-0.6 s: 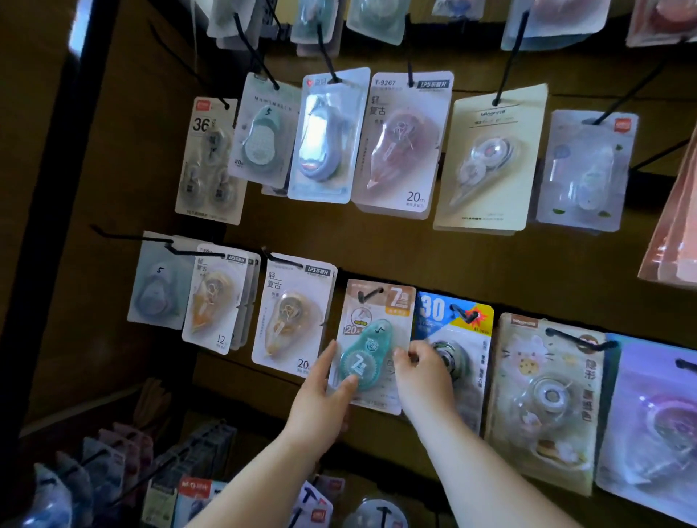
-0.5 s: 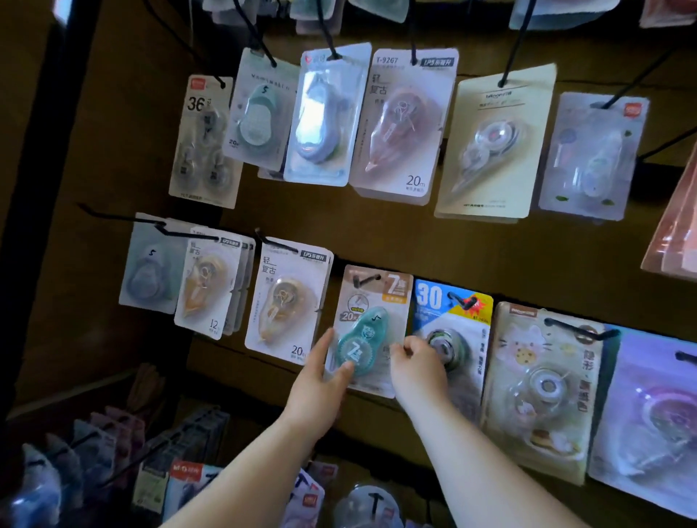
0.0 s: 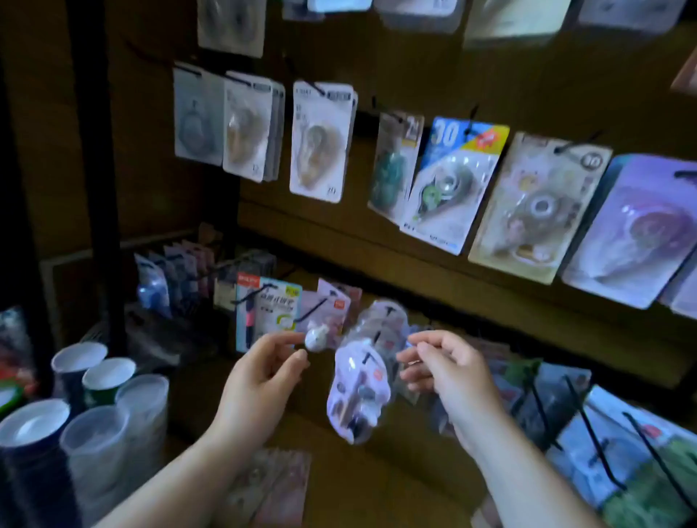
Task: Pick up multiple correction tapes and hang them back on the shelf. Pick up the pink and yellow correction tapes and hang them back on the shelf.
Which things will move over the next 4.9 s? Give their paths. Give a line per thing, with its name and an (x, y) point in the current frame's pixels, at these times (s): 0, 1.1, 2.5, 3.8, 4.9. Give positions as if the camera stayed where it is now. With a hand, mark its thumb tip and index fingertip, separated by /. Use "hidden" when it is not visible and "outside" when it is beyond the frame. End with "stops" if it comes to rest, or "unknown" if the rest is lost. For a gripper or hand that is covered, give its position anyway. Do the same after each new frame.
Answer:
pink correction tape pack: (288, 490) (288, 490) (332, 514) (586, 302) (559, 215)
yellow correction tape pack: (248, 486) (251, 471) outside (558, 311) (488, 251)
left hand: (302, 350)/(311, 341) (235, 487)/(220, 483) outside (533, 349)/(516, 312) (456, 285)/(441, 252)
right hand: (418, 343)/(406, 346) (304, 515)/(307, 506) (332, 526)/(330, 519) (596, 317)/(594, 310) (581, 229)/(571, 219)

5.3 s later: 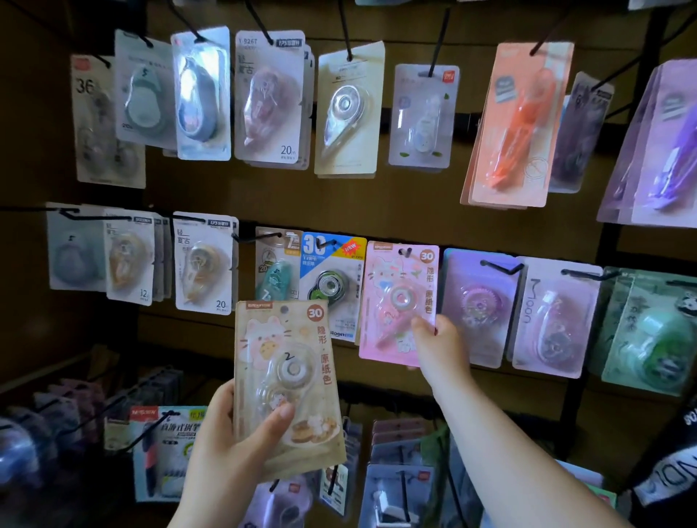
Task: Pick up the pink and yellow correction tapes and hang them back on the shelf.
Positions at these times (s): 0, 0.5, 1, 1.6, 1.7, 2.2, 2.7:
yellow correction tape pack: (286, 386) (319, 384) (417, 314) (420, 322) (420, 324) (407, 315) (397, 307)
left hand: (295, 397)/(273, 377) (324, 407)/(309, 375) (417, 356)/(381, 309) (418, 362)/(368, 289) (417, 364)/(375, 294) (399, 347)/(356, 290) (373, 344)/(350, 292)
right hand: (416, 315)/(407, 322) (414, 335)/(426, 317) (441, 277)/(434, 297) (450, 254)/(436, 269) (449, 257)/(437, 274) (436, 260)/(429, 283) (429, 275)/(425, 288)

